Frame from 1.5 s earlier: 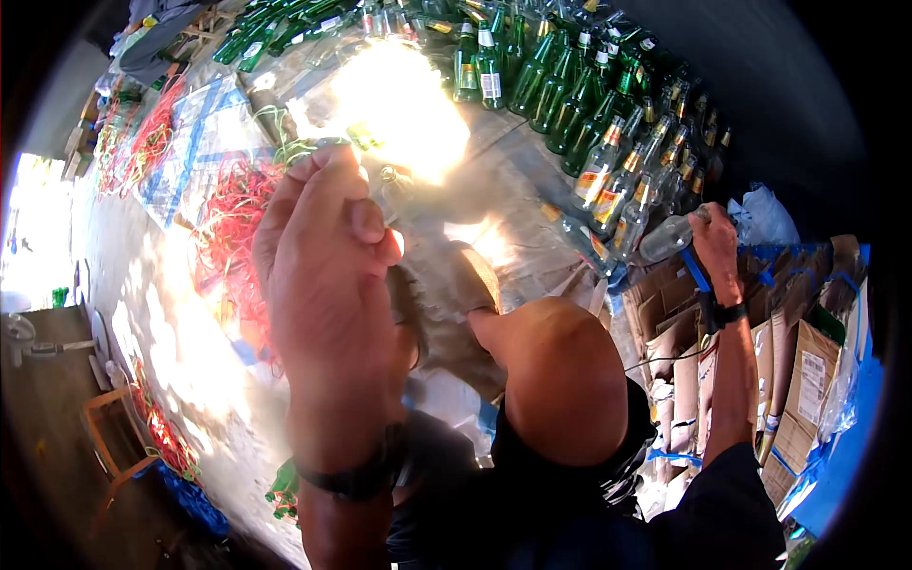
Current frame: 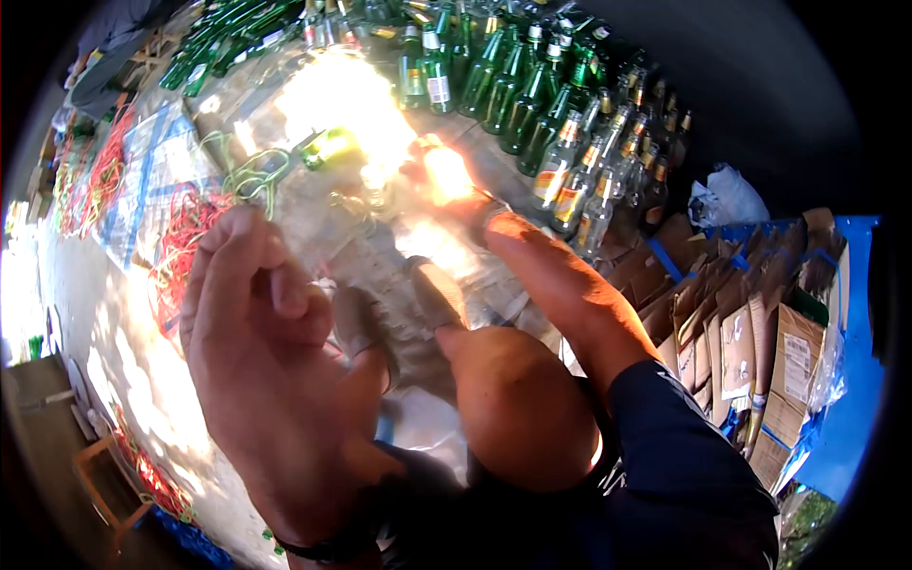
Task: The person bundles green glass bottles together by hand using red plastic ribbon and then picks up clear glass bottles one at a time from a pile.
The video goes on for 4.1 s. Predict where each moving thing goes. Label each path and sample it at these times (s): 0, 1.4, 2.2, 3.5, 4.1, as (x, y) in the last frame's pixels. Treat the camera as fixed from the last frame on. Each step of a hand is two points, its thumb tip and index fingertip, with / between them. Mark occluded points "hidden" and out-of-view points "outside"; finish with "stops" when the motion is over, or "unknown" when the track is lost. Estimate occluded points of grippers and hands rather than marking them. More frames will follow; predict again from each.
clear glass bottle: hidden hidden (639, 214) (483, 252) (301, 274)
left hand: (244, 217)/(253, 210) (265, 215)/(277, 199) (316, 190)/(331, 183) (210, 220)/(225, 238) (198, 231)/(204, 235)
right hand: (410, 167)/(413, 151) (632, 178)/(638, 161) (652, 186)/(661, 177) (521, 196)/(536, 191) (356, 242)/(363, 231)

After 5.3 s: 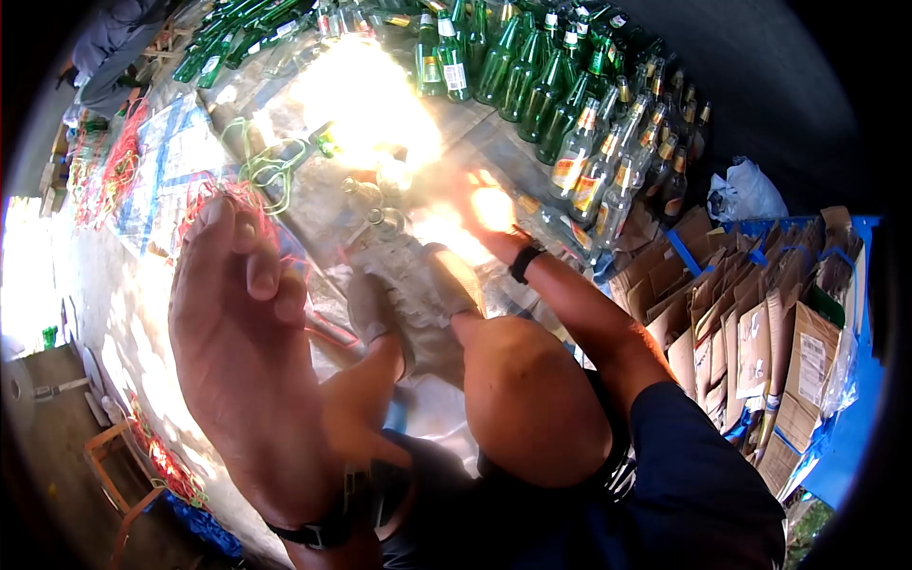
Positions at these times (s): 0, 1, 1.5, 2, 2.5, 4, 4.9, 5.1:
clear glass bottle with yellow label: (564, 231) (539, 227) (498, 215) (409, 206) (406, 202) (437, 209) stops
clear glass bottle with yellow label: (614, 207) (614, 207) (614, 207) (614, 207) (614, 207) (617, 219) (613, 235) (599, 236)
left hand: (212, 210)/(231, 206) (256, 184)/(266, 178) (243, 191)/(259, 181) (223, 203)/(247, 195) (237, 199)/(253, 186) (311, 174)/(310, 154) (337, 157)/(342, 145) (392, 171)/(391, 157)
right hand: (464, 192)/(462, 178) (537, 226)/(533, 211) (500, 211)/(505, 186) (433, 188)/(426, 169) (409, 198)/(415, 177) (627, 175)/(638, 161) (633, 217)/(644, 204) (621, 223)/(633, 210)

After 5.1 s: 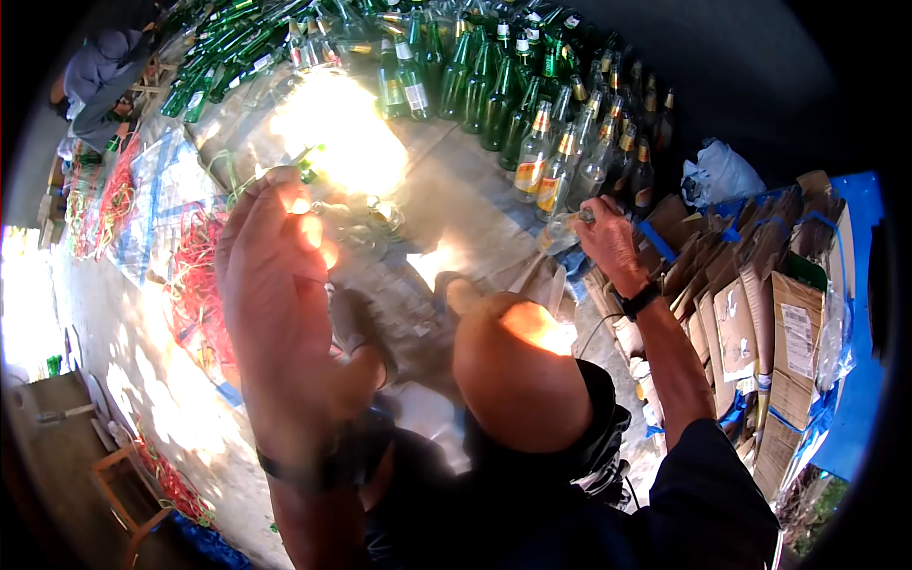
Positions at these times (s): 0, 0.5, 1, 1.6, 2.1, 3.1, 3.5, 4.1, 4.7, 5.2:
clear glass bottle with yellow label: (560, 234) (496, 239) (508, 231) (497, 238) stops
clear glass bottle: (591, 172) (591, 172) (591, 172) (587, 174) (590, 193) (424, 186) (378, 202) (374, 198) (401, 185) (401, 185)
left hand: (300, 194)/(302, 184) (277, 184)/(285, 177) (281, 175)/(292, 169) (330, 183)/(335, 172) (332, 194)/(334, 184) (268, 197)/(271, 180) (280, 218)/(281, 187) (266, 204)/(274, 180) (285, 204)/(290, 185) (310, 196)/(314, 181)
right hand: (576, 217)/(586, 202) (507, 232)/(514, 216) (526, 235)/(522, 208) (600, 148)/(606, 129) (609, 174)/(618, 165) (445, 170)/(452, 151) (414, 190)/(415, 173) (406, 191)/(411, 178) (455, 187)/(444, 164) (581, 164)/(582, 152)

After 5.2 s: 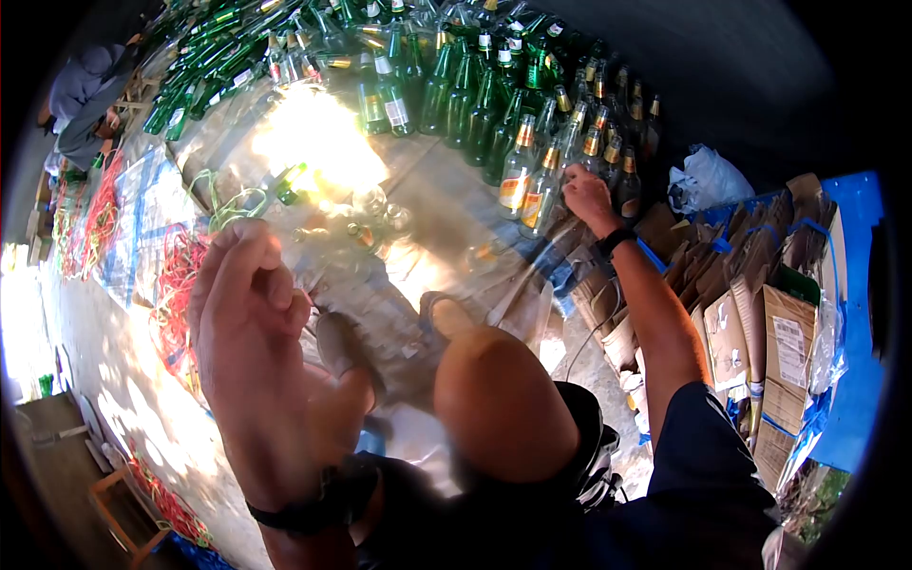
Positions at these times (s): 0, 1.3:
left hand: (280, 252)/(283, 233) (294, 226)/(300, 214)
right hand: (567, 178)/(567, 166) (554, 154)/(562, 138)

